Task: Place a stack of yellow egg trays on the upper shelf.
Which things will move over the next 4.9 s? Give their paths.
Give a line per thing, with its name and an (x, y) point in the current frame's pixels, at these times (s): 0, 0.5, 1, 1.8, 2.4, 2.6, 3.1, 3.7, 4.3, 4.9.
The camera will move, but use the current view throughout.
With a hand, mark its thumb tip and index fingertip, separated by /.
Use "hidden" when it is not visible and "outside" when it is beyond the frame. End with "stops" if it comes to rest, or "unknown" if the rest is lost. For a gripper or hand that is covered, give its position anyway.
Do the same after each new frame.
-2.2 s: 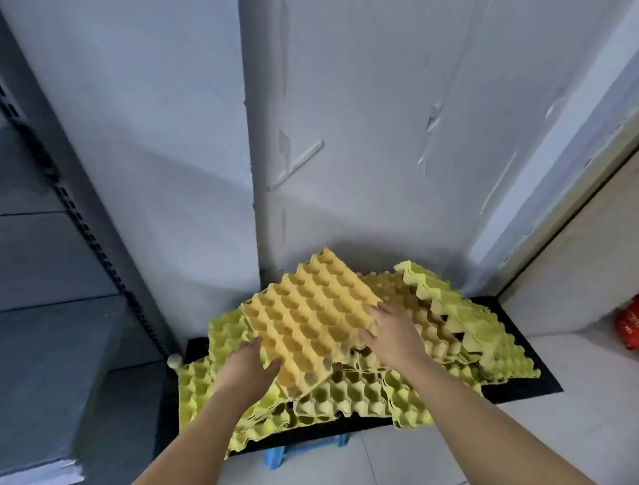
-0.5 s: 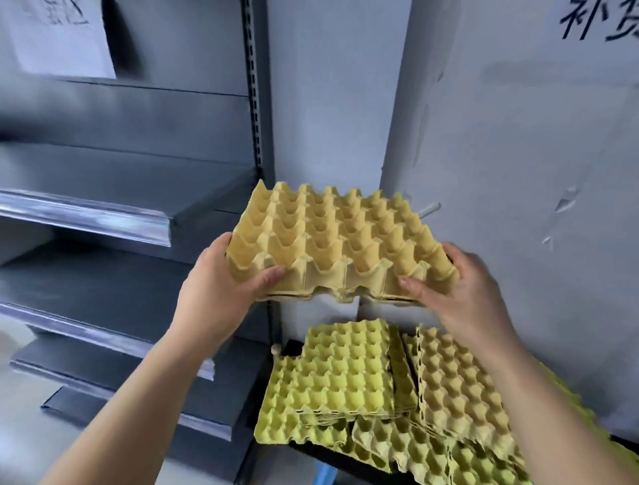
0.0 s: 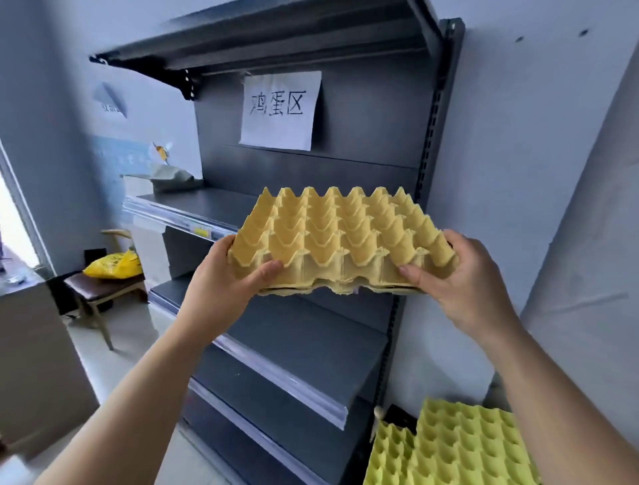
tan-yellow egg tray stack: (339, 240) (221, 205) (197, 188) (195, 194) stops
left hand: (290, 261)/(262, 240) (160, 205)/(149, 196) (149, 186)/(144, 181) (148, 184)/(152, 190) (176, 213)/(189, 210) (198, 241)/(216, 241) (339, 372)/(358, 366) outside outside outside
right hand: (399, 269)/(420, 251) (239, 209)/(261, 205) (203, 190)/(230, 189) (179, 195)/(203, 194) (196, 219)/(213, 220) (222, 258)/(239, 261) (377, 423)/(406, 429) outside outside outside

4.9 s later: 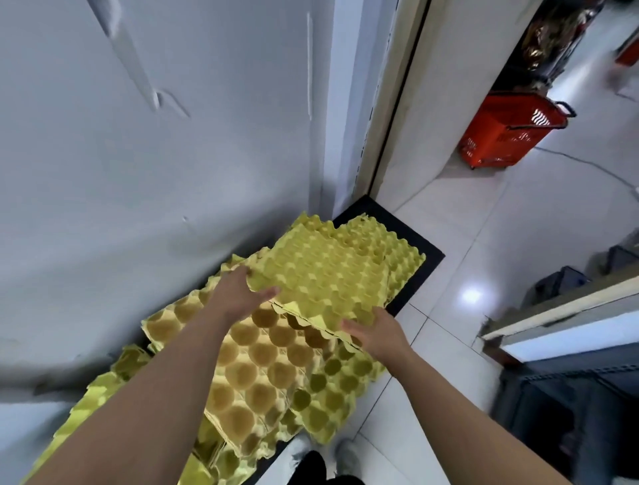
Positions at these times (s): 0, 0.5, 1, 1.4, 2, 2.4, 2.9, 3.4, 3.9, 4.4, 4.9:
lime-yellow egg tray stack: (321, 275) (320, 277) (322, 259) (269, 337) hidden hidden hidden hidden hidden hidden hidden
left hand: (280, 288)/(247, 267) (277, 289)/(242, 270) (272, 296)/(237, 279) (224, 462)/(116, 448) unknown
right hand: (341, 321)/(369, 311) (329, 324)/(367, 316) (357, 314)/(399, 278) (368, 401)/(371, 284) unknown

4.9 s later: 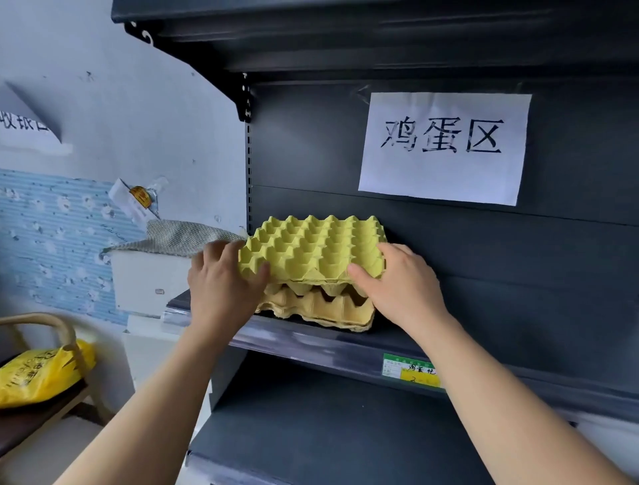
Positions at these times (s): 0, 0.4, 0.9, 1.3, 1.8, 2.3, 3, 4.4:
lime-yellow egg tray stack: (313, 250) (324, 275) stops
left hand: (267, 260)/(242, 244) (371, 328)/(363, 313) outside outside outside outside outside outside
right hand: (349, 261)/(376, 249) (433, 334)/(459, 311) outside outside outside outside outside outside

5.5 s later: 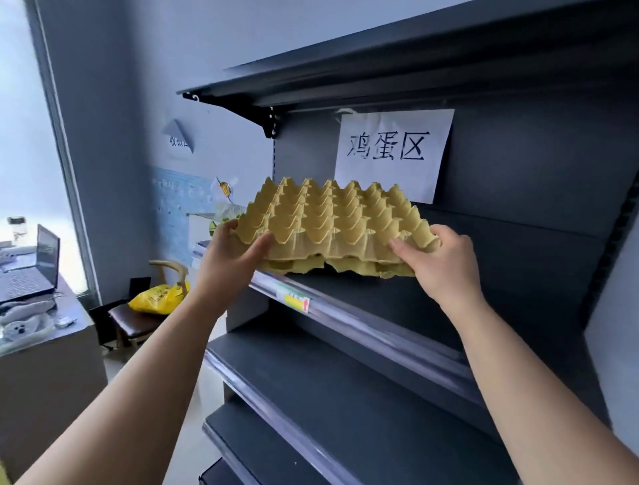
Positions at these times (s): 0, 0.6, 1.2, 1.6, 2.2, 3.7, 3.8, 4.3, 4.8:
tan-yellow egg tray stack: (334, 226) (274, 193) (259, 199) (249, 194) (229, 201) stops
left hand: (270, 231)/(242, 218) (237, 197)/(226, 188) (235, 203)/(233, 199) (233, 199)/(228, 186) (321, 307)/(336, 299) outside outside outside outside
right hand: (388, 236)/(411, 234) (304, 198)/(336, 201) (282, 204)/(318, 204) (277, 205)/(316, 197) (375, 334)/(403, 323) outside outside outside outside

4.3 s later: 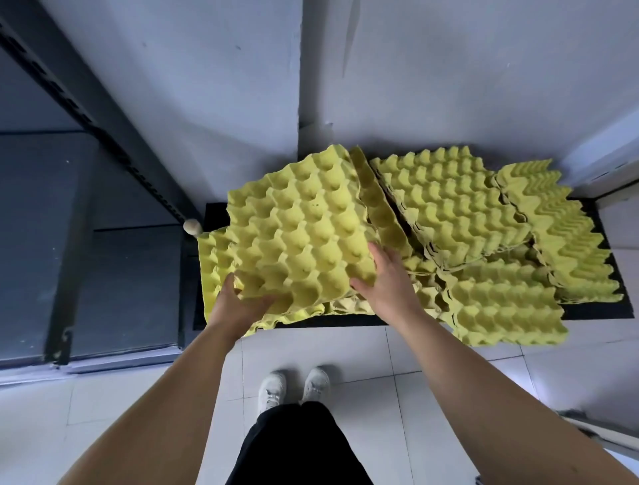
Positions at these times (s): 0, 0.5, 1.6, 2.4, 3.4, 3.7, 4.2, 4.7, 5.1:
left hand: (277, 294)/(240, 272) (262, 295)/(215, 252) unknown
right hand: (348, 275)/(371, 237) (348, 273)/(384, 237) unknown

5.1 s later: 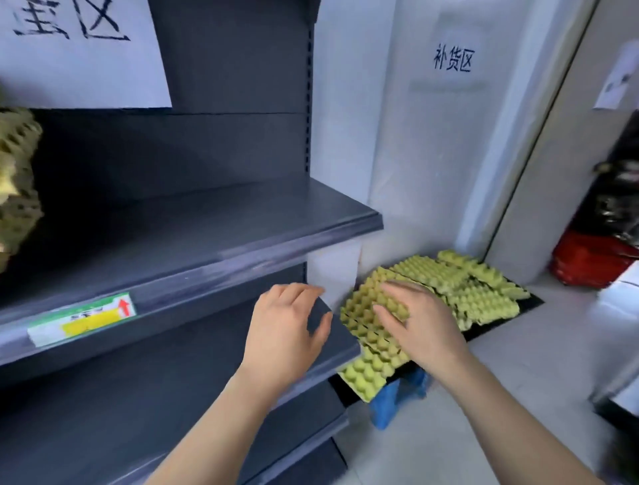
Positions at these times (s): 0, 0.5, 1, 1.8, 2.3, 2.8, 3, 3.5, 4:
lime-yellow egg tray stack: (477, 272) (477, 272) (477, 272) (477, 272) (469, 265) (473, 254) (473, 244) (482, 216) (504, 179)
left hand: (327, 314)/(321, 298) (431, 312)/(421, 301) (461, 263)/(453, 256) (473, 251)/(458, 244) (458, 259)/(436, 252) (466, 250)/(444, 243) (470, 243)/(444, 236) (490, 224)/(458, 219) (509, 191)/(480, 185)
right hand: (377, 311)/(379, 292) (475, 298)/(473, 289) (498, 264)/(498, 259) (504, 257)/(506, 256) (484, 270)/(493, 268) (488, 260)/(499, 258) (493, 248)/(502, 244) (513, 225)/(510, 214) (524, 188)/(511, 172)

